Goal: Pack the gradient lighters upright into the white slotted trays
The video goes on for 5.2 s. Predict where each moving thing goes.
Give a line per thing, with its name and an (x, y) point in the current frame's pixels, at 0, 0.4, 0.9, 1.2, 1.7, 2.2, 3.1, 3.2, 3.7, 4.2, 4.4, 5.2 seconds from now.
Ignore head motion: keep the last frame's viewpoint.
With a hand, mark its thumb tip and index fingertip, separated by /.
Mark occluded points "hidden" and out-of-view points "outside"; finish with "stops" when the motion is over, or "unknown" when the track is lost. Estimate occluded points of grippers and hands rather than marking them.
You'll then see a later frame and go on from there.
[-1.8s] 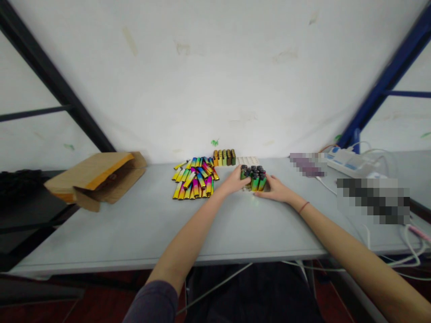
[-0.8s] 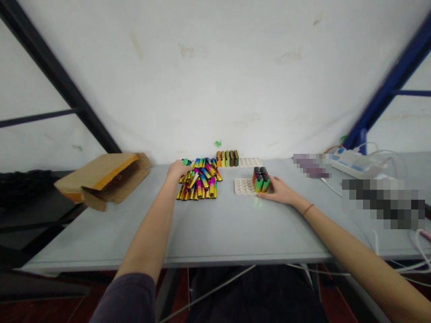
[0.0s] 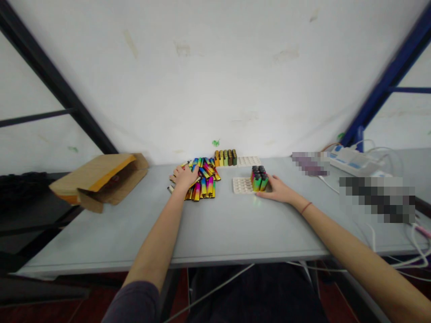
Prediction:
bunch of gradient lighters: (257, 179) (257, 179) (257, 179) (257, 179) (254, 176) (254, 174) (226, 158) (214, 158) (204, 165) hidden hidden hidden
left hand: (196, 165)/(187, 167) (195, 167)/(187, 165) (198, 164)/(191, 159) (259, 190)/(253, 169) (257, 184)/(255, 168) (258, 178)/(256, 171) (234, 152)/(231, 152) (224, 152)/(222, 153) (208, 160)/(200, 158) (208, 157)/(201, 157) (206, 157)/(201, 159) (272, 187)/(263, 175)

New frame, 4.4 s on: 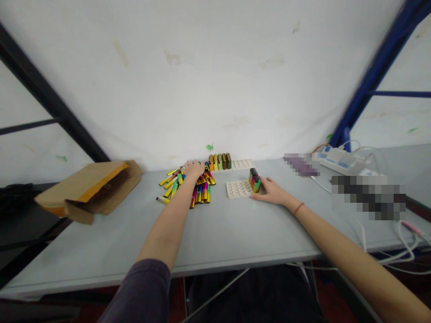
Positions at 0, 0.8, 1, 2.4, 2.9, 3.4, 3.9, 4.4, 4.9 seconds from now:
white slotted tray: (242, 189) (242, 189) (242, 189) (242, 189) (251, 177) (257, 169) (261, 164) (265, 163) (265, 163)
bunch of gradient lighters: (255, 181) (255, 179) (256, 180) (261, 183) (261, 184) (234, 185) (234, 184) (229, 175) (225, 177)
left hand: (201, 162)/(196, 163) (267, 190)/(258, 177) (262, 185)/(257, 176) (270, 185)/(265, 180) (269, 189)/(267, 182) (244, 187)/(239, 188) (242, 185)/(239, 184) (236, 174)/(233, 177) (226, 177)/(218, 167)
right hand: (250, 196)/(250, 182) (251, 197)/(251, 174) (251, 198)/(254, 169) unknown

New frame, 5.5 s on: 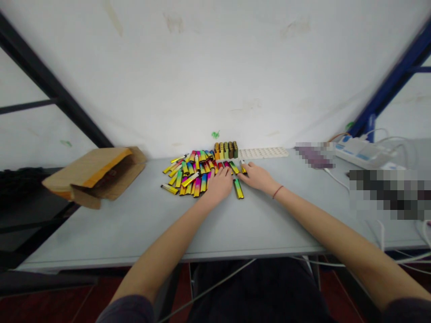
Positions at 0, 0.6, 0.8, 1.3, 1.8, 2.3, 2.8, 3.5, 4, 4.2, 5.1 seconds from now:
white slotted tray: (274, 153) (274, 153) (274, 153) (274, 153) (274, 153) (274, 153) (274, 153) (274, 153) (274, 153) (275, 152) (277, 176)
green-yellow gradient lighter: (238, 188) (238, 188) (238, 188) (236, 187) (221, 183) stops
gradient lighter: (243, 168) (243, 169) (243, 169) (242, 170) (239, 168) (236, 168) (236, 167) (236, 167) (236, 167) (236, 167) (248, 182)
left hand: (231, 178)/(233, 171) (226, 172)/(228, 171) (224, 172)/(227, 170) (227, 174)/(232, 169) (254, 196)/(257, 196) (255, 200)/(259, 202) (259, 204)/(262, 195) (259, 205)/(262, 195) (260, 205)/(261, 195) (260, 206)/(261, 196) (252, 185)/(244, 181)
right hand: (239, 174)/(242, 170) (231, 171)/(230, 170) (230, 171)/(228, 169) (240, 193)/(234, 180) unknown

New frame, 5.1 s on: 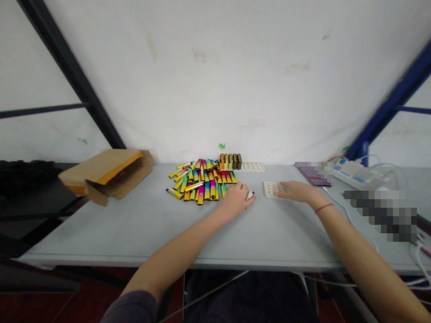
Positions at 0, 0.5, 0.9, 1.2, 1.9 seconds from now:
white slotted tray: (278, 189) (273, 184) (272, 187) (271, 188) (263, 192)
gradient lighter: (250, 194) (251, 201) (246, 187) (242, 186) (234, 189)
left hand: (253, 196)/(246, 192) (251, 205)/(250, 203) (247, 178)/(249, 188) (242, 174)/(246, 185) (233, 179)/(233, 192)
right hand: (275, 194)/(277, 188) (272, 187)/(274, 179) (271, 189)/(271, 180) (269, 190)/(270, 181) (270, 201)/(267, 184)

